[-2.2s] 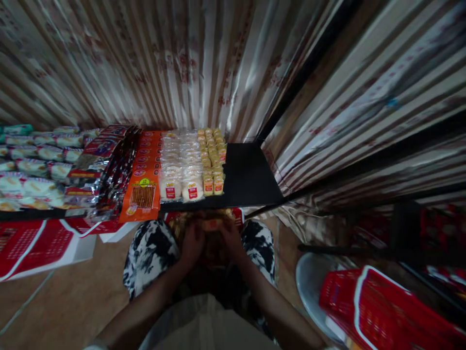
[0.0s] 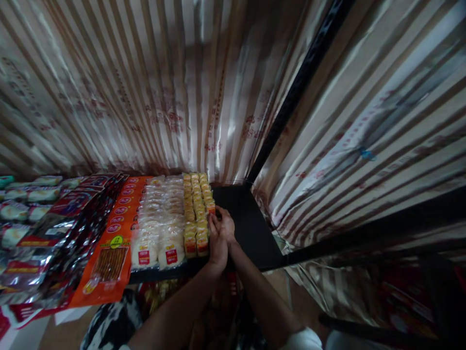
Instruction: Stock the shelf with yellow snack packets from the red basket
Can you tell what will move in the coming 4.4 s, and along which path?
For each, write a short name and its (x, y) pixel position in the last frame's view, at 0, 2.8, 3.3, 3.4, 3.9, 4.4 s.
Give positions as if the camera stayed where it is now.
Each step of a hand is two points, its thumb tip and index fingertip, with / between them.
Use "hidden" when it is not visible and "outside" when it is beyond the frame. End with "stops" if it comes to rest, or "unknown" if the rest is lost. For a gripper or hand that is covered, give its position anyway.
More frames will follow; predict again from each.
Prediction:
yellow snack packet: hidden hidden (221, 288) (223, 278) (222, 233) (211, 215)
right hand: (213, 217)/(212, 208) (196, 304)/(197, 295) (226, 300)/(222, 285) (229, 287)/(226, 275) (226, 238)/(226, 233) (214, 220)/(215, 212)

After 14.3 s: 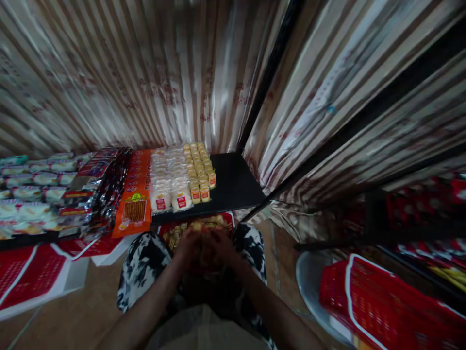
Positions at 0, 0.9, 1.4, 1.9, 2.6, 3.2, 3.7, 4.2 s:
yellow snack packet: hidden (223, 207) (217, 186) (214, 186) stops
right hand: (206, 233)/(204, 233) (225, 207)/(228, 198) (218, 186)/(218, 177) (218, 186)/(220, 177) (217, 182)/(217, 176) (223, 174)/(215, 171) (225, 172)/(217, 169) (229, 172)/(220, 170)

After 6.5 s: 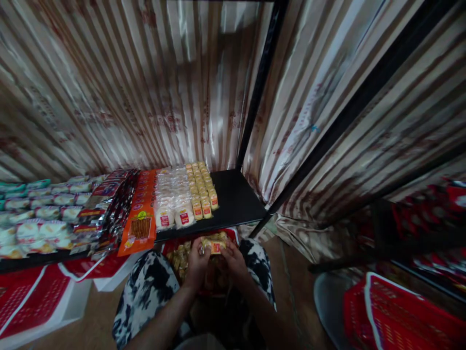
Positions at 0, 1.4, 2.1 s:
yellow snack packet: (213, 247) (217, 198) (215, 200)
left hand: (208, 244)/(205, 238) (221, 223)/(221, 212) (211, 221)/(211, 212)
right hand: (221, 244)/(219, 241) (219, 206)/(220, 200) (216, 206)/(217, 200)

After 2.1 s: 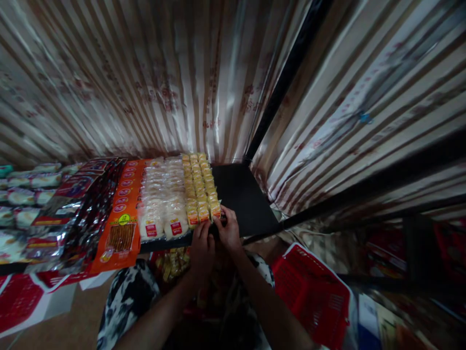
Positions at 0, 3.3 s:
yellow snack packet: (216, 211) (214, 221)
left hand: (208, 235)/(210, 222) (206, 275)/(202, 261)
right hand: (216, 215)/(218, 206) (215, 271)/(212, 261)

